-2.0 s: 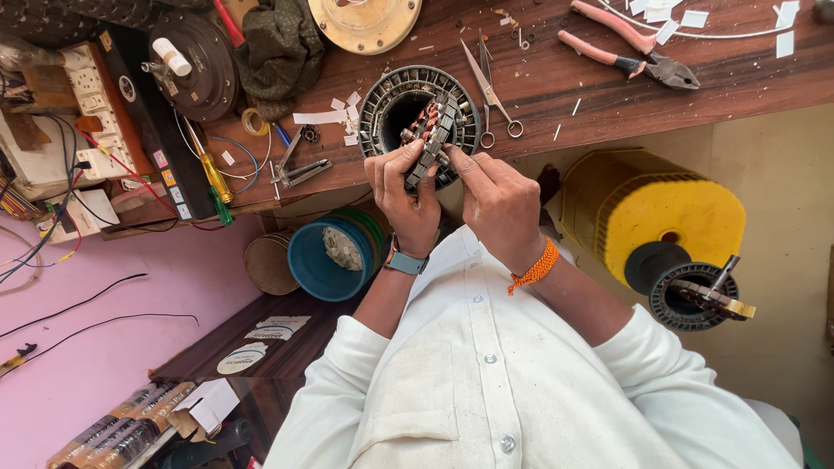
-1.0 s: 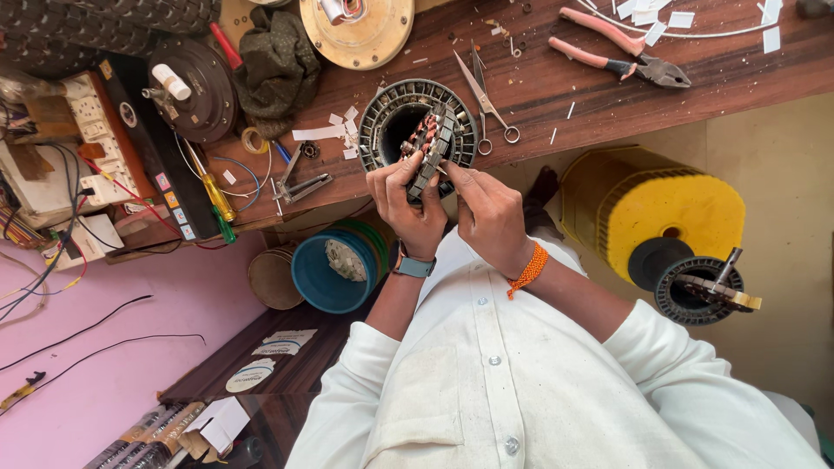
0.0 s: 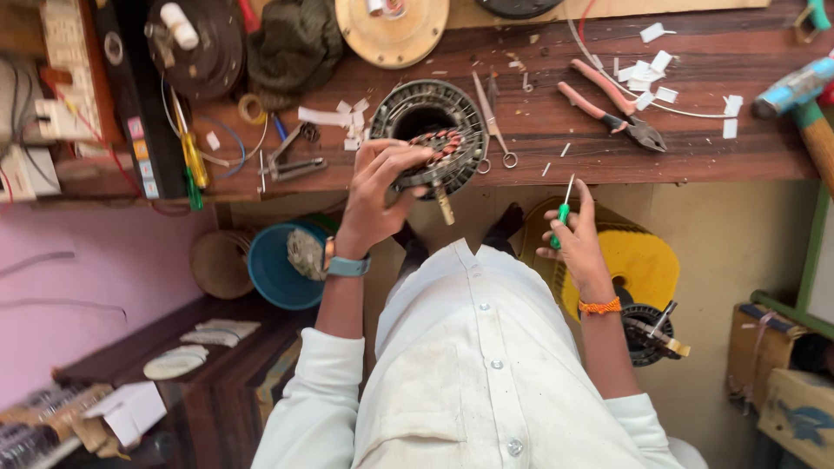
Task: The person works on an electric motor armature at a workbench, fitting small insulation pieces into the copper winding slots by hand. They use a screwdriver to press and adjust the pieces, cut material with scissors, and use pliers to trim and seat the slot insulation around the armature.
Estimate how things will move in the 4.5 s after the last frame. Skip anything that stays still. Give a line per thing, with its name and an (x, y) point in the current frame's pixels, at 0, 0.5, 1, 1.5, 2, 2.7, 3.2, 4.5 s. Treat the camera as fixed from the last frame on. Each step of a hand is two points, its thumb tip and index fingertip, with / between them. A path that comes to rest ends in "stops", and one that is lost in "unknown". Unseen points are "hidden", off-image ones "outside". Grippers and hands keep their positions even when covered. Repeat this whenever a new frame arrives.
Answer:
green-handled screwdriver: (563, 215) (626, 175) (555, 149) (535, 153) (521, 166) (508, 155) (511, 174) (550, 139)
left hand: (425, 191)/(424, 157) (452, 178)/(438, 159) (460, 182)/(446, 162) (458, 183)/(442, 164) (445, 187)/(430, 170) (449, 188)/(432, 170) (448, 186)/(433, 166) (416, 175)/(433, 150)
right hand: (556, 225)/(571, 187) (624, 186)/(613, 165) (541, 148)/(547, 133) (517, 151)/(524, 143) (502, 166)/(510, 153) (496, 152)/(499, 148) (483, 170)/(499, 160) (524, 138)/(531, 129)

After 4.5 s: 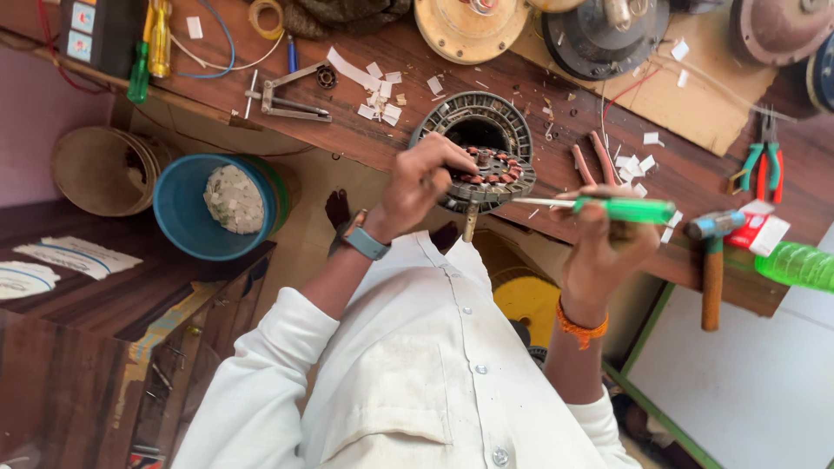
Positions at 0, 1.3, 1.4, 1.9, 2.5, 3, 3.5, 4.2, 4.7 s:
copper-wound motor armature with shaft: (487, 176) (479, 173) (480, 173) (473, 175) (463, 177) (473, 177) (461, 178) (467, 173) (486, 131)
green-handled screwdriver: (599, 207) (545, 203) (544, 201) (546, 180) (541, 151) (612, 211) (618, 223) (600, 211) (589, 188)
left hand: (459, 185)/(470, 164) (459, 199)/(466, 170) (459, 199)/(466, 170) (460, 201)/(465, 171) (447, 147)/(461, 146) (477, 178)/(485, 165) (476, 171)/(485, 164) (454, 198)/(468, 166) (478, 148)/(483, 120)
right hand: (581, 197)/(581, 189) (533, 203)/(540, 188) (533, 201)/(539, 187) (540, 177)/(535, 171) (533, 151)/(535, 151) (623, 212)/(602, 205) (627, 222)/(607, 216) (604, 207)/(600, 200) (594, 184)/(598, 174)

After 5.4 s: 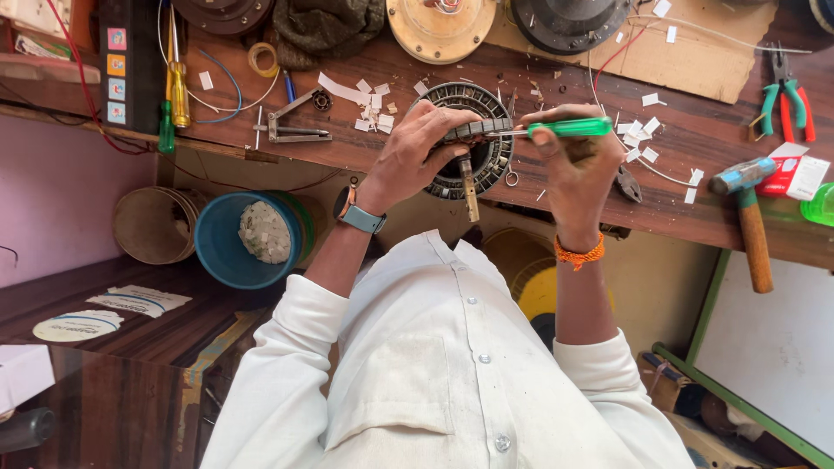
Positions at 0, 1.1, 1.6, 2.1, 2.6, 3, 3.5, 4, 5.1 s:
green-handled screwdriver: (550, 129) (510, 189) (560, 136) (518, 56) stops
metal scissors: (511, 141) (511, 141) (511, 141) (511, 141) (511, 141) (511, 141) (511, 141) (511, 141) (513, 185)
small white insulation paper piece: hidden hidden hidden hidden hidden hidden (360, 140) hidden (344, 106)
left hand: (467, 151)/(475, 117) (469, 155)/(485, 119) (460, 164)/(469, 117) (449, 160)/(460, 135) (457, 154)/(457, 120) (361, 141)/(353, 135) (375, 161)/(363, 131) (353, 167)/(363, 156) (337, 99)/(337, 92)
right hand: (537, 127)/(545, 112) (492, 177)/(509, 164) (567, 125)/(568, 116) (474, 160)/(468, 117) (476, 150)/(476, 97) (546, 204)/(539, 198) (556, 219)/(551, 211) (556, 203)/(547, 200) (496, 189)/(517, 154)

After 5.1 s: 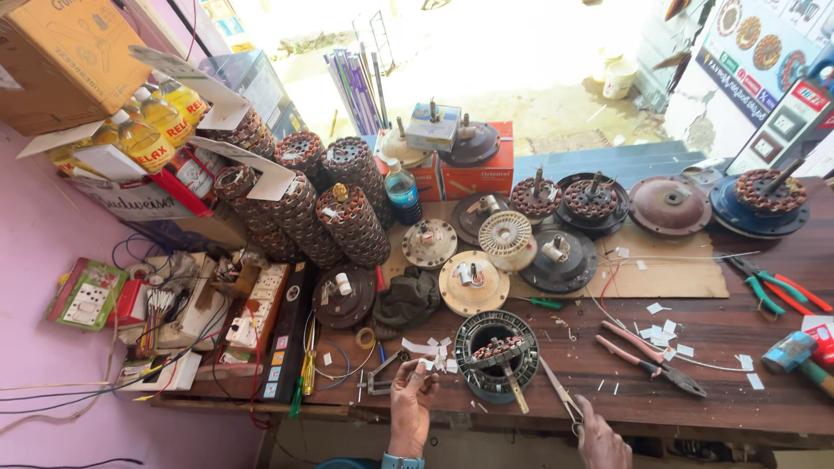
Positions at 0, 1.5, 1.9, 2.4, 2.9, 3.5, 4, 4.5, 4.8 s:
metal scissors: (562, 395) (530, 413) (533, 414) (603, 381) (574, 392) (580, 420) (560, 397) (521, 439) (522, 437)
small white insulation paper piece: (426, 365) (513, 376) (516, 377) (505, 369) (529, 445) (535, 444) (518, 420) (501, 399) (499, 398)
left hand: (421, 361)/(420, 356) (508, 367)/(511, 368) (511, 365)/(513, 367) (505, 370)/(509, 356) (525, 441)/(526, 436) (533, 447)/(530, 447) (517, 420)/(517, 406) (495, 392)/(497, 389) (493, 390)/(496, 390)
right hand: (571, 420)/(577, 382) outside/(521, 460) outside/(529, 462) (584, 439)/(560, 405) (539, 441)/(536, 417) (530, 452)/(540, 442) (536, 450)/(532, 424) outside outside

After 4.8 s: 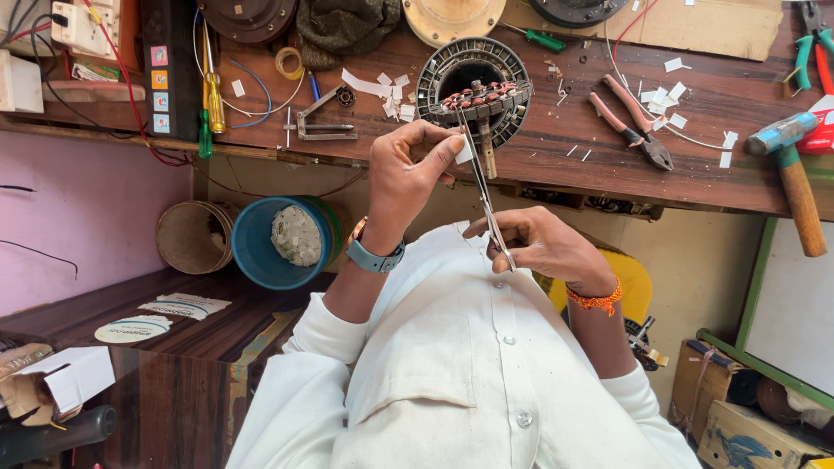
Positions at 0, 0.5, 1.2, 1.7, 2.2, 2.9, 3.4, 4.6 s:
metal scissors: (483, 195) (485, 196) (483, 176) (478, 186) (530, 178) (532, 128) stops
small white insulation paper piece: (463, 150) (462, 150) (453, 116) (460, 133) (441, 116) (439, 169) (463, 185) (474, 172)
left hand: (457, 139)/(460, 139) (456, 138)/(460, 140) (448, 123)/(446, 101) (449, 133)/(453, 127) (434, 111)/(438, 107) (432, 172)/(430, 172) (458, 189)/(458, 187) (470, 179)/(466, 171)
right hand: (490, 265)/(467, 240) (492, 266)/(486, 252) (478, 257)/(464, 217) (487, 262)/(476, 238) (515, 216)/(509, 203) (556, 136)/(551, 119) (471, 190)/(474, 181) (480, 168)/(476, 165)

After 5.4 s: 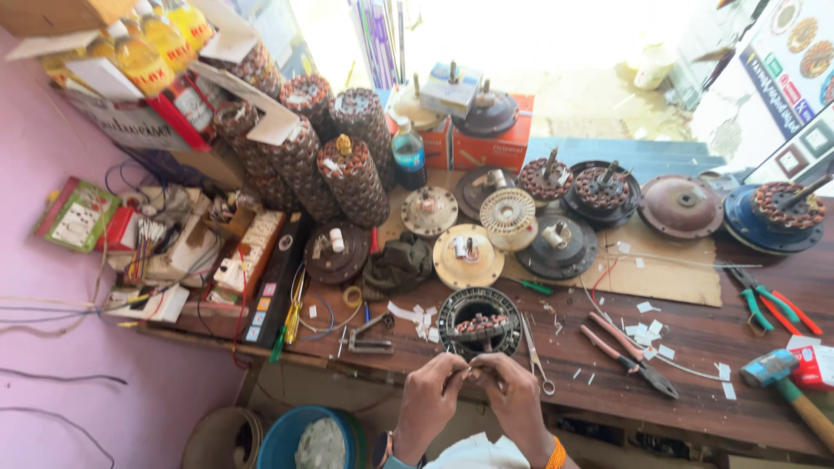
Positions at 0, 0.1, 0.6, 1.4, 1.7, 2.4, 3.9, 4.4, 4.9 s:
small white insulation paper piece: (470, 371) (469, 368) (471, 371) (474, 371) (477, 375) (481, 393) (491, 325) (491, 322) (490, 337)
left hand: (465, 371)/(464, 366) (464, 368)/(461, 365) (465, 370)/(467, 372) (468, 370)/(467, 364) (471, 373)/(471, 369) (479, 401)/(475, 391) (483, 337)/(485, 308) (487, 335)/(486, 314) (487, 347)/(492, 338)
right hand: (479, 372)/(479, 360) (476, 370)/(476, 359) (473, 384)/(478, 372) (478, 373)/(475, 367) (480, 379)/(483, 370) (486, 394)/(488, 392) (499, 326)/(497, 319) (498, 322)/(496, 314) (500, 340)/(498, 333)

